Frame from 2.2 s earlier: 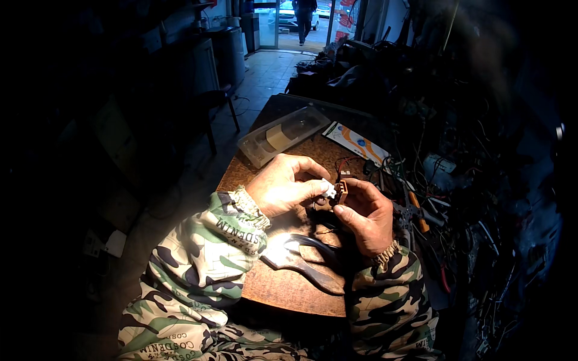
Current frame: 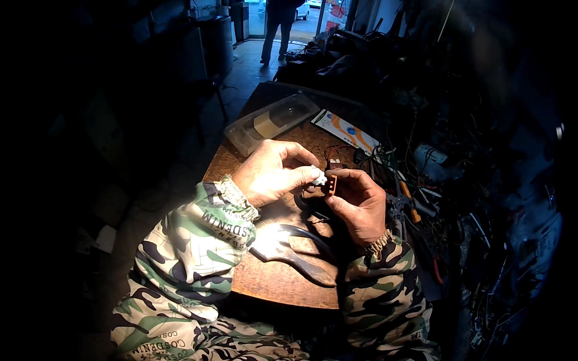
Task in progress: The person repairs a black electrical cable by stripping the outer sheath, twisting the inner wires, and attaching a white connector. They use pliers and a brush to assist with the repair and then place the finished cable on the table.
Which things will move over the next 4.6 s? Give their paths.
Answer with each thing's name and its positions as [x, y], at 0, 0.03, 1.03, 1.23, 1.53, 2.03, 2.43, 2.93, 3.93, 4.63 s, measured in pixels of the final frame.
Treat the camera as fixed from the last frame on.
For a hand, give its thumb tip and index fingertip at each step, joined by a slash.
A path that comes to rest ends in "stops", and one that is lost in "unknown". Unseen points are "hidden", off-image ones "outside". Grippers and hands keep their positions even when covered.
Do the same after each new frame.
small white plastic connector: [319, 179] [319, 178] [317, 172] [317, 172] [314, 172] [307, 170] [312, 172] [315, 175] [320, 185] [325, 185]
left hand: [317, 172]/[317, 166] [318, 173]/[318, 167] [314, 164]/[313, 161] [313, 164]/[312, 160] [311, 163]/[311, 159] [308, 157]/[310, 156] [310, 160]/[311, 158] [313, 169]/[314, 163] [320, 182]/[321, 174] [323, 183]/[320, 173]
right hand: [328, 199]/[334, 174] [328, 199]/[334, 174] [347, 186]/[338, 165] [346, 185]/[335, 166] [345, 184]/[333, 167] [350, 178]/[333, 171] [347, 179]/[332, 170] [338, 184]/[328, 175] [336, 191]/[326, 177] [342, 190]/[332, 178]

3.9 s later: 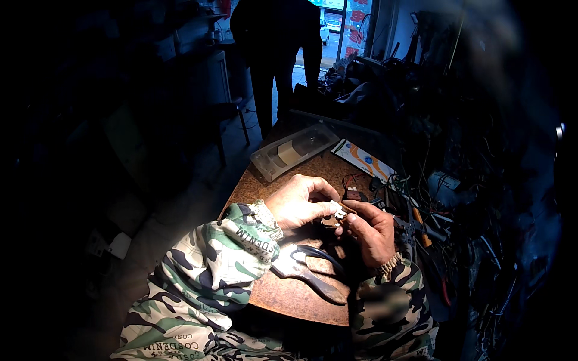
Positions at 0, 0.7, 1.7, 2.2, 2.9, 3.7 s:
small white plastic connector: [337, 210] [341, 210] [333, 211] [339, 211] [428, 219] [439, 252]
left hand: [337, 207]/[337, 200] [339, 209]/[337, 200] [336, 214]/[337, 201] [343, 214]/[341, 204] [242, 241]/[239, 231] [283, 173]/[262, 142]
right hand: [351, 216]/[342, 203] [356, 216]/[348, 204] [345, 219]/[343, 207] [339, 223]/[345, 203] [423, 222]/[428, 213] [435, 254]/[443, 248]

